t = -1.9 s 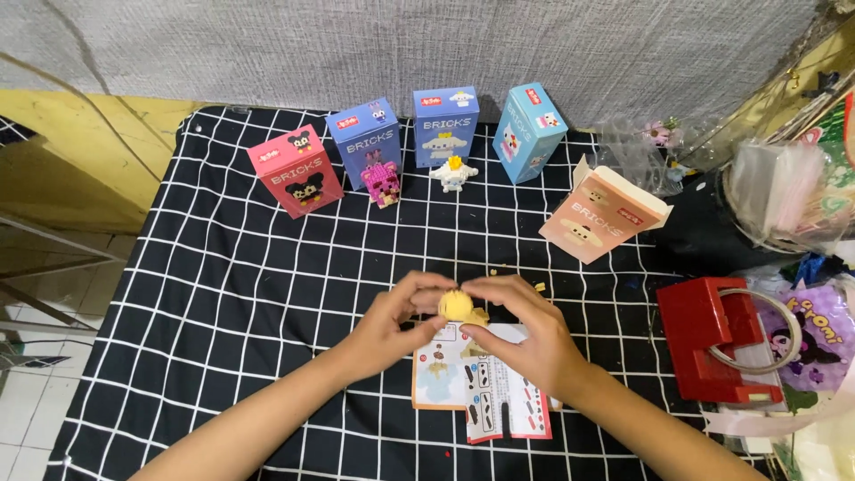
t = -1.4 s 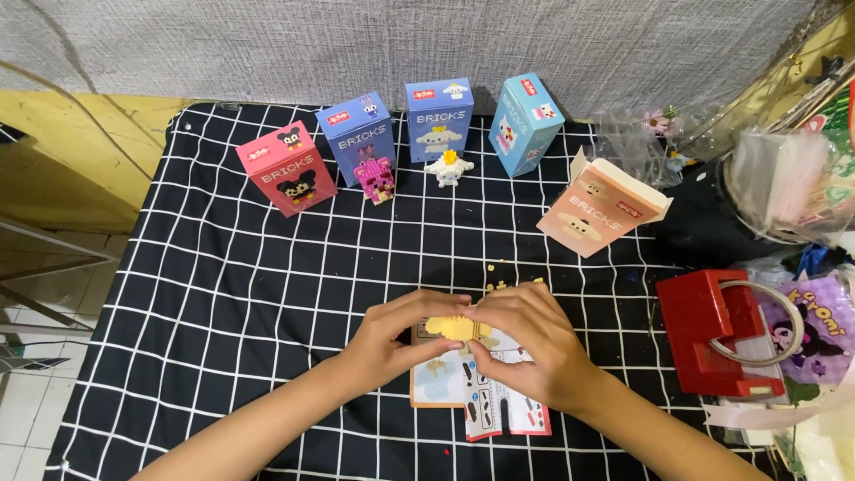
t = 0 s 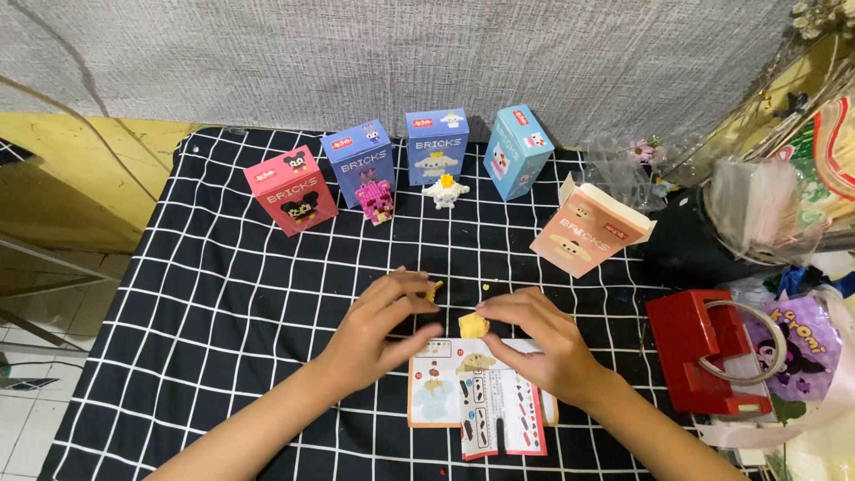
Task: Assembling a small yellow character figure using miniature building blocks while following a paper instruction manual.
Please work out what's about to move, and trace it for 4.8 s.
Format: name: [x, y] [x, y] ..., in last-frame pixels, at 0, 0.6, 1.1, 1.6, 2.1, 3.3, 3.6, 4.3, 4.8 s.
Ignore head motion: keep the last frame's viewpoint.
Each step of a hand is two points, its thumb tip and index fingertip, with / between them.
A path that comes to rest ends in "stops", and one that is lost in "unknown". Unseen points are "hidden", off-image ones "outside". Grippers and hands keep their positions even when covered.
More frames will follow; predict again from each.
yellow brick figure body: [473, 326] [464, 359] [467, 367] [463, 358] [463, 359] [463, 386] [464, 387] [463, 369] [463, 366]
left hand: [438, 334]/[436, 312] [458, 371]/[457, 348] [455, 379]/[465, 364] [463, 382]/[458, 347] [461, 382]/[461, 342] [461, 409]/[459, 364] [456, 400]/[457, 370] [454, 385]/[457, 345] [449, 377]/[456, 334]
right hand: [482, 336]/[481, 312] [466, 374]/[471, 346] [467, 377]/[471, 358] [460, 391]/[473, 343] [468, 381]/[478, 336] [498, 408]/[480, 392] [477, 395]/[483, 381] [472, 383]/[478, 361] [469, 379]/[476, 351]

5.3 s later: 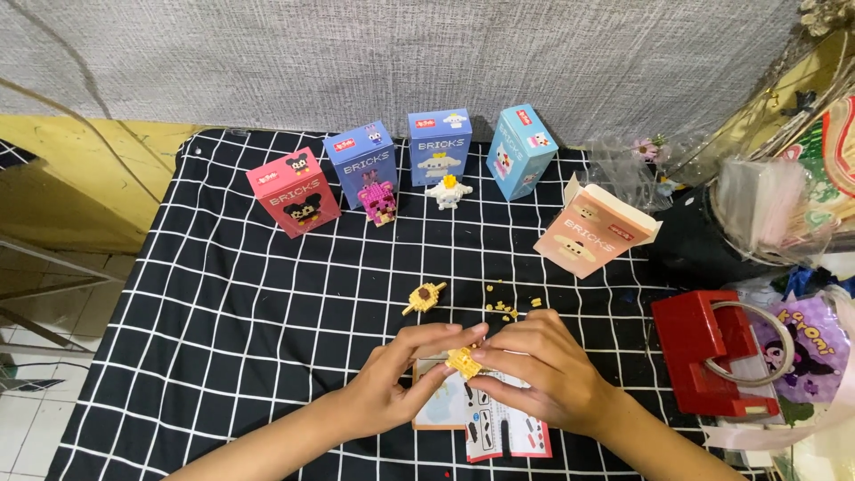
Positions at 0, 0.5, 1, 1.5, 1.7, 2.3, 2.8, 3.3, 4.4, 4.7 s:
yellow brick figure body: [464, 363] [464, 361] [459, 345] [422, 300] [420, 300] [412, 373] [409, 357] [401, 354] stops
orange-bordered instruction sheet: [454, 394] [454, 394] [454, 394] [454, 394] [454, 394] [454, 394] [460, 413] [461, 400] [485, 406] [479, 401]
torn red-bordered instruction sheet: [508, 422] [508, 422] [508, 422] [486, 441] [487, 447] [590, 450] [611, 466] stops
left hand: [449, 369]/[458, 329] [451, 367]/[458, 325] [451, 358]/[451, 309] [420, 311]/[426, 284] [418, 312]/[420, 284] [421, 389]/[413, 371] [402, 373]/[413, 354] [425, 393]/[430, 327] [455, 351]/[460, 333] [286, 170]/[284, 139]
right hand: [470, 382]/[478, 354] [471, 378]/[479, 350] [489, 366]/[494, 351] [490, 473]/[471, 402] [496, 474]/[468, 407] [574, 460]/[563, 402] [545, 439]/[509, 400] [544, 410]/[531, 368] outside outside

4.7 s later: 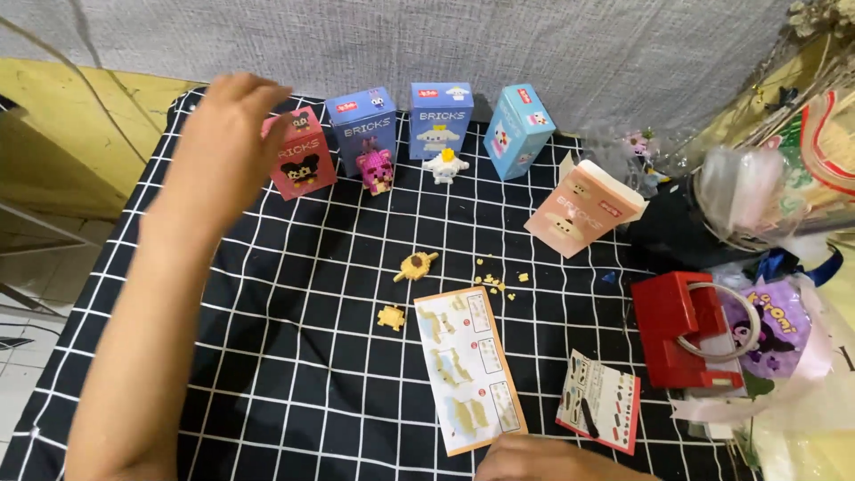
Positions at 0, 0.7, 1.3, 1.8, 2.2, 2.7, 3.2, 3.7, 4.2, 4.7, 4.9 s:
pink Mickey bricks box: [299, 155] [298, 158] [314, 161] [308, 172] [298, 174] [299, 174] [299, 173] [298, 172] [300, 168] [301, 156] [300, 154]
left hand: [290, 119]/[290, 87] [289, 152]/[273, 162] [294, 184]/[292, 139] [295, 162]/[297, 146] [299, 165]/[293, 149] [294, 156]/[291, 116] [284, 166]/[290, 141] [282, 175]/[282, 150] [295, 166]/[297, 147] [306, 162]/[289, 140] [343, 204]/[344, 174]
right hand: outside outside/[474, 461] [381, 246]/[366, 243] [310, 143]/[286, 128] [313, 150]/[289, 139] [322, 157]/[300, 133] [308, 154]/[302, 143] [305, 150]/[316, 143] [326, 174]/[321, 150] [487, 449]/[477, 393] [518, 415]/[491, 390]

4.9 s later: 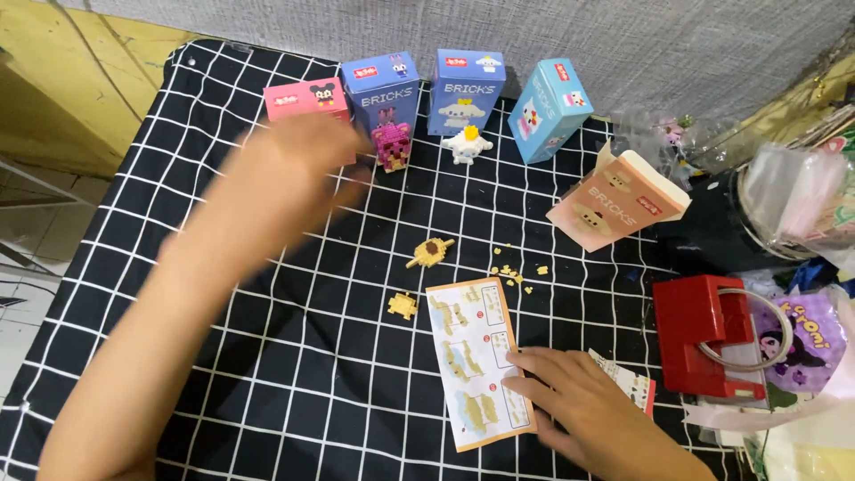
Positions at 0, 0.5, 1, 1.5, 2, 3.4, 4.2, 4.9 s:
orange-bordered instruction sheet: [481, 362] [486, 349] [484, 360] [492, 358] [528, 363] [530, 295] [563, 276] [558, 275]
left hand: [362, 184]/[366, 151] [458, 451]/[455, 404] [455, 443]/[479, 406] [445, 404]/[437, 401] [439, 343]/[419, 330] [422, 336]/[432, 263] [402, 327]/[423, 296] [394, 296]/[417, 268]
right hand: [532, 414]/[505, 387] [514, 411]/[496, 399] [515, 410]/[481, 373] [526, 430]/[513, 369] [592, 317]/[583, 311] [597, 319]/[602, 273] [629, 303]/[639, 262] [625, 302]/[635, 261]

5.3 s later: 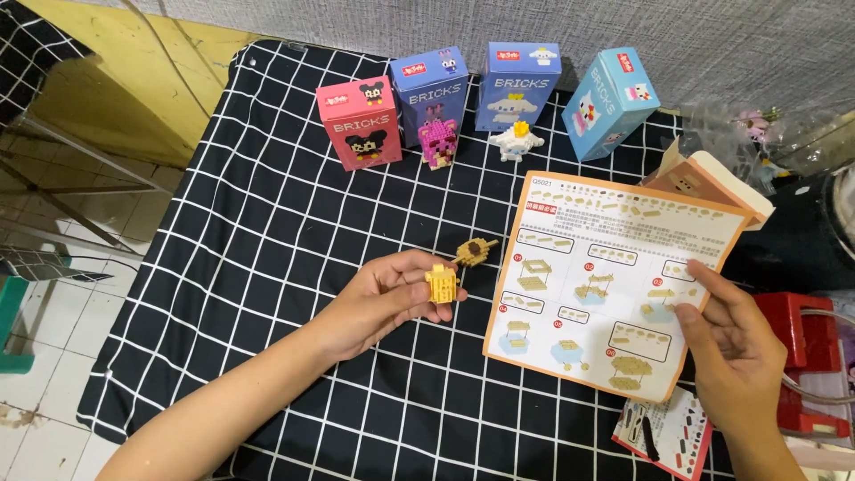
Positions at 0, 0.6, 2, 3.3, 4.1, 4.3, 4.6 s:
yellow brick figure body: [441, 283] [445, 270] [518, 170] [526, 175] [534, 179] stops
orange-bordered instruction sheet: [605, 285] [597, 293] [569, 289] [627, 286] stops
left hand: [429, 290]/[455, 270] [440, 295]/[455, 255] [516, 128]/[556, 182] [524, 135]/[565, 183] [530, 143]/[572, 185] stops
right hand: [682, 314]/[695, 270] [678, 316]/[686, 271] [630, 292]/[616, 261] [710, 307]/[724, 271] [711, 310]/[723, 273] [708, 310]/[721, 271] [717, 309]/[722, 272]

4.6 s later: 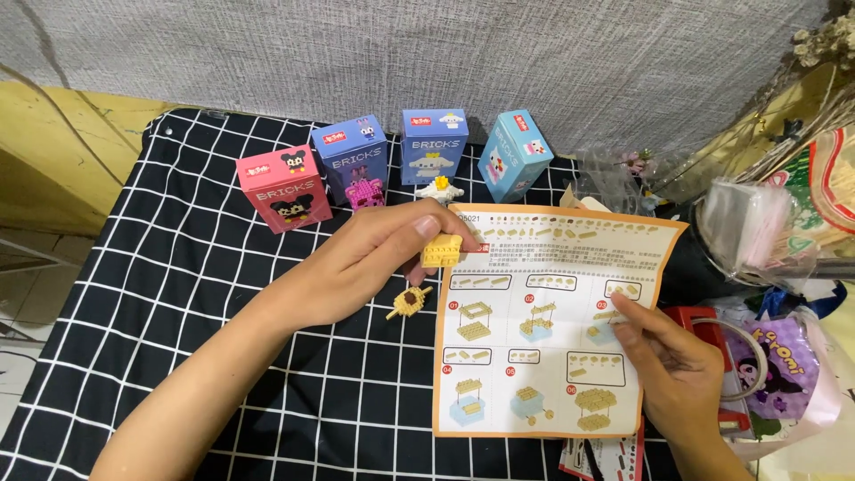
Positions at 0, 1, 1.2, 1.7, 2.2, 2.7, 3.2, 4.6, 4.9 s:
yellow brick figure body: [441, 250] [441, 238] [450, 240] [448, 246] [450, 255] [452, 258] [452, 258] [455, 263] [456, 266]
orange-bordered instruction sheet: [544, 321] [545, 309] [548, 309] [548, 309] [549, 313] [548, 314] [548, 314] [533, 326] [482, 402]
left hand: [435, 220]/[480, 252] [434, 214]/[477, 234] [447, 256]/[474, 219] [448, 283]/[460, 235] [446, 270]/[461, 254] [447, 274]/[458, 255] [447, 276]/[458, 254] [447, 284]/[457, 240] [447, 284]/[456, 251]
right hand: [623, 333]/[621, 300] [643, 332]/[631, 291] [647, 331]/[633, 292] [645, 331]/[633, 292] [644, 331]/[633, 291] [644, 332]/[633, 291] [646, 332]/[635, 292] [618, 334]/[608, 293] [542, 378]/[515, 348]

